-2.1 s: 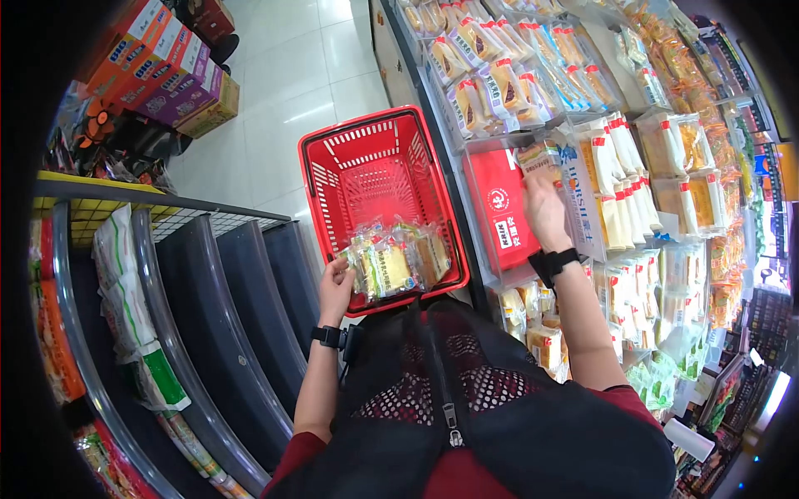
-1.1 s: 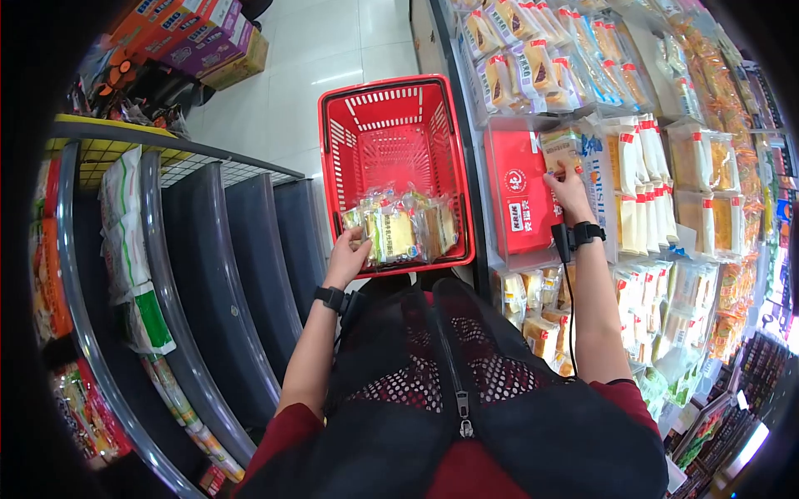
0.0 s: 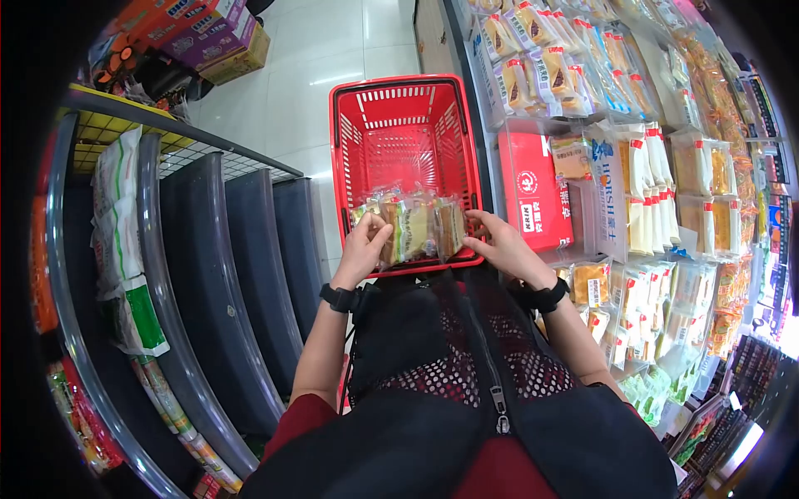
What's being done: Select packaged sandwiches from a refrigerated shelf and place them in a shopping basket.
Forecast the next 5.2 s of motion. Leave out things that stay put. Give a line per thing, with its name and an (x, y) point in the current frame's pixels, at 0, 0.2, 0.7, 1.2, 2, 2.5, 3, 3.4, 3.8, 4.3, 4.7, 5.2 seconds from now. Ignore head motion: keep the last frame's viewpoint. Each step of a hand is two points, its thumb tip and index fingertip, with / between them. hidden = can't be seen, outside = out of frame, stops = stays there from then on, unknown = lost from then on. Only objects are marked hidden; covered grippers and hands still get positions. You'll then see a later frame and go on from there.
wrapped sandwich with green label: (413, 230) (436, 227) (461, 223) (575, 164) (564, 153) (565, 153) (563, 165) (565, 162) (565, 150) (565, 155) stops
left hand: (386, 226)/(380, 230) (394, 221)/(393, 227) (442, 234)/(442, 199) (385, 215)/(375, 186) (363, 240)/(352, 221) (372, 240)/(362, 224) (408, 230)/(395, 215) (386, 231)/(377, 217) (379, 230)/(372, 218) (379, 230)/(367, 211) (385, 234)/(373, 212) (400, 236)/(386, 209)
right hand: (463, 243)/(468, 216) (452, 232)/(462, 201) (484, 215)/(512, 172) (576, 166)/(592, 157) (546, 180)/(541, 164) (547, 176)/(545, 163) (472, 233)/(469, 218) (565, 195)/(582, 188) (558, 162)/(555, 164) (554, 165)/(553, 172) (556, 178)/(556, 177) (510, 207)/(511, 190)

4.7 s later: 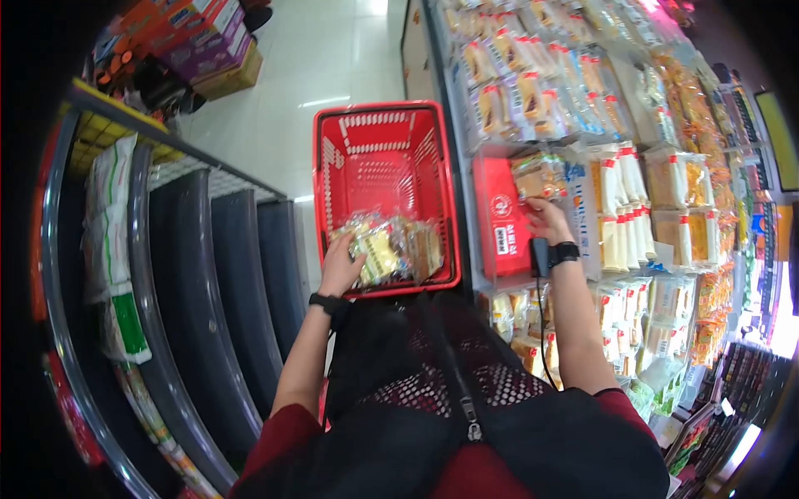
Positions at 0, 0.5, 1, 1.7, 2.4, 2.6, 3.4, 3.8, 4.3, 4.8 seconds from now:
wrapped sandwich with green label: (378, 253) (380, 253) (382, 253) (537, 176) (528, 171) (529, 170) (525, 178) stops
wrapped sandwich with green label: hidden hidden hidden hidden hidden hidden (406, 248) (404, 249) (435, 249) (532, 175)
left hand: (362, 255)/(351, 234) (377, 258)/(364, 232) (374, 268)/(369, 244) (350, 249)/(338, 225) (354, 265)/(343, 249) (359, 258)/(345, 240) (429, 245)/(414, 227) (400, 245)/(400, 243) (376, 221)/(391, 216) (340, 237)/(353, 228)
right hand: (530, 200)/(529, 199) (481, 228)/(482, 212) (432, 257)/(432, 238) (541, 178)/(556, 173) (514, 198)/(514, 189) (513, 188)/(513, 180) (469, 240)/(468, 219) (454, 256)/(458, 227) (449, 243)/(459, 211) (540, 168)/(557, 158)

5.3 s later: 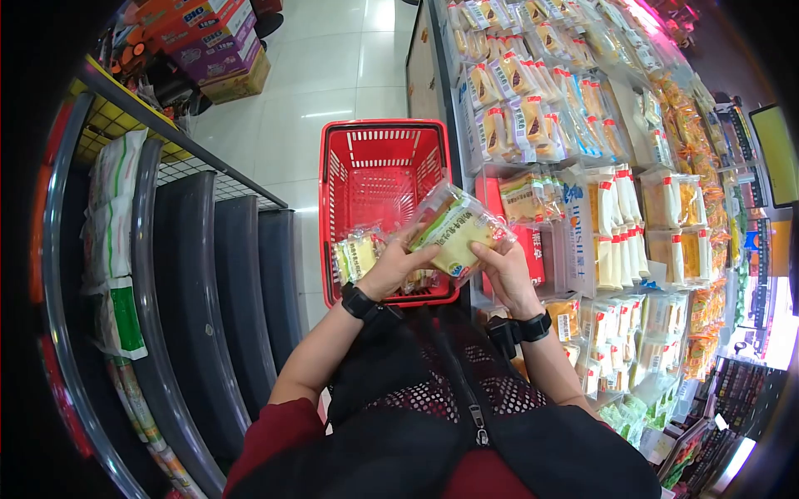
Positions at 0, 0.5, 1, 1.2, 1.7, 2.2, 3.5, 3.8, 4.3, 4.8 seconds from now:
wrapped sandwich with green label: (454, 231) (447, 264) (526, 192) (518, 189) (518, 189) (518, 197) (517, 197) (514, 226) (516, 235) (511, 244)
left hand: (435, 249)/(437, 223) (447, 279)/(448, 254) (388, 251)/(384, 231) (380, 263)/(375, 246) (376, 269)/(373, 255) (367, 270)/(364, 258) (353, 273)/(342, 258) stops
right hand: (481, 237)/(482, 220) (458, 294)/(459, 254) (526, 199)/(545, 189) (515, 196)/(534, 188) (506, 191)/(531, 171) (532, 225)/(546, 208) (526, 216)/(533, 209) (530, 218)/(528, 213) (524, 247)/(534, 224) (515, 256)/(530, 238)

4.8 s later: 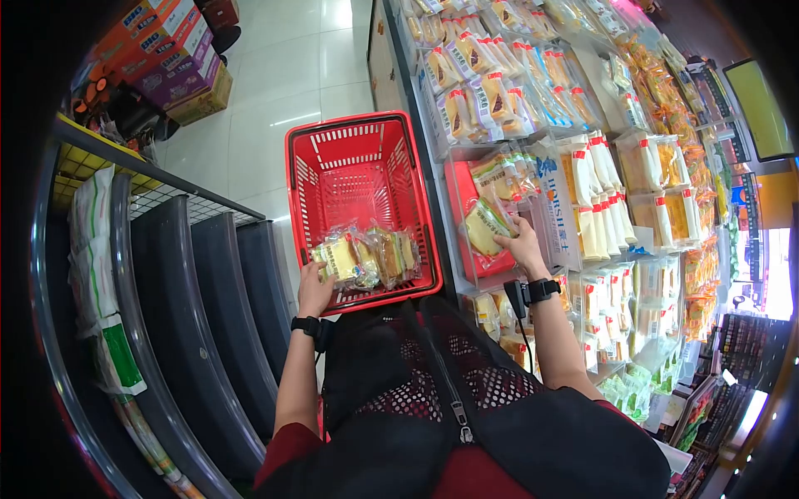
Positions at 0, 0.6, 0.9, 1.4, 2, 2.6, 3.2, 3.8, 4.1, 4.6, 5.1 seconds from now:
wrapped sandwich with green label: (488, 226) (480, 190) (485, 185) (482, 176) (487, 173) stops
wrapped sandwich with green label: (337, 259) (337, 259) (337, 259) (337, 259) (337, 259) (334, 260) (402, 246) (483, 190) (484, 178) (473, 175) (472, 169)
left hand: (331, 277)/(323, 265) (330, 278)/(322, 266) (331, 278)/(323, 265) (339, 282)/(322, 256) (345, 296)/(330, 254) (331, 280)/(333, 274) (376, 276)/(370, 256) (370, 257)/(363, 231) (352, 270)/(348, 254) (348, 273)/(346, 262) (344, 276)/(342, 266)
right hand: (494, 237)/(507, 218) (488, 177)/(491, 152) (479, 222)/(477, 219) (472, 206)/(473, 204) (474, 195)/(476, 180) (417, 260)/(412, 241) (420, 241)/(423, 220) (495, 203)/(500, 186) (492, 191)/(507, 173) (482, 204)/(520, 174) (472, 205)/(476, 188)

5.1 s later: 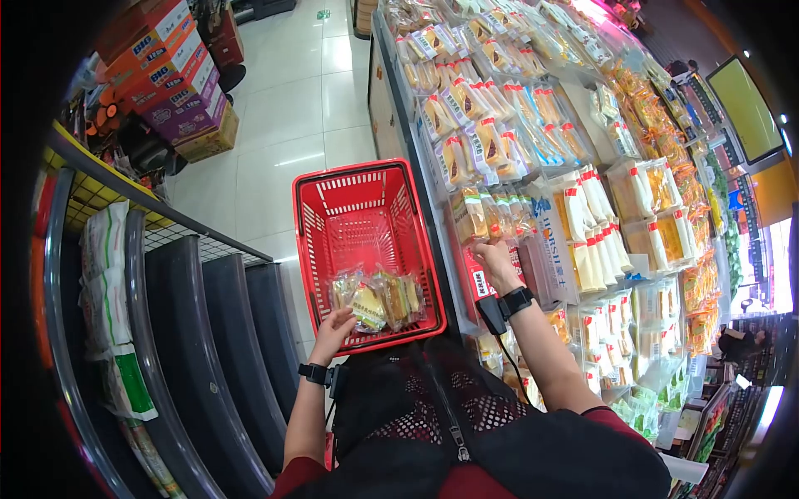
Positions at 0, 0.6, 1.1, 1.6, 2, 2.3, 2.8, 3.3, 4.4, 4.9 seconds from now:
wrapped sandwich with green label: (367, 307) (367, 307) (368, 308) (388, 297) (434, 302) (510, 288) (536, 263) (536, 266) (549, 267) hidden
wrapped sandwich with green label: hidden hidden hidden hidden hidden hidden hidden (370, 299) (488, 288) (528, 269)
left hand: (352, 319)/(350, 309) (348, 318)/(346, 311) (384, 290)/(372, 277) (384, 297)/(378, 295) (397, 295)/(392, 295) (413, 277)/(417, 264) (381, 305)/(380, 295) (376, 294)/(364, 281) (445, 281)/(446, 262) (405, 300)/(403, 281)
right hand: (471, 249)/(474, 232) (472, 243)/(469, 239) (487, 277)/(491, 265) (480, 287)/(474, 279) (443, 313)/(446, 274) (511, 304)/(523, 284) (532, 271)/(547, 260) (538, 285)/(548, 263) (495, 308)/(505, 289) (521, 277)/(538, 272)

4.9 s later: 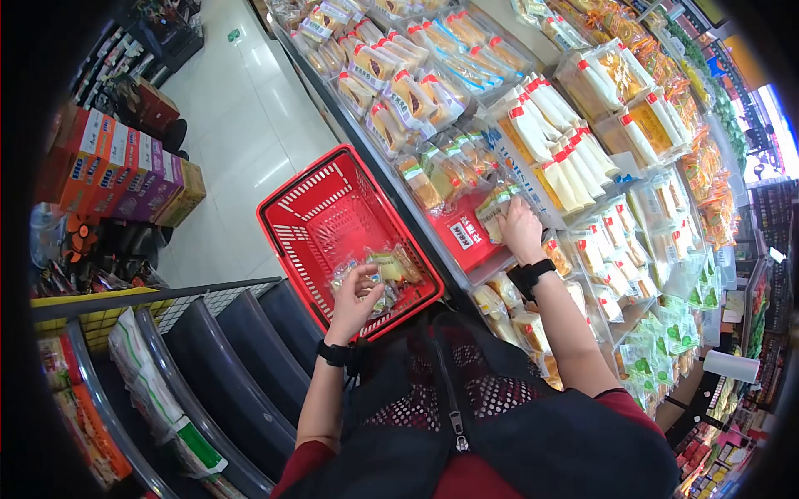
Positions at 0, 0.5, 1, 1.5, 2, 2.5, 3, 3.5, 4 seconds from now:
wrapped sandwich with green label: hidden hidden (358, 284) (362, 290) (363, 288) (416, 259) (485, 211) (476, 210) (472, 222)
left hand: (379, 288)/(372, 269) (377, 297)/(370, 282) (372, 300)/(365, 288) (359, 292)/(340, 277) (362, 297)/(348, 294) (397, 277)/(395, 257) (373, 287)/(374, 281) (363, 303)/(358, 297) (359, 300)/(336, 289)
right hand: (496, 219)/(512, 207) (480, 253)/(479, 251) (480, 232)/(483, 228) (459, 249)/(460, 233) (448, 272)/(446, 254) (433, 273)/(437, 245) (493, 224)/(500, 206) (469, 244)/(468, 229) (462, 251)/(463, 237)

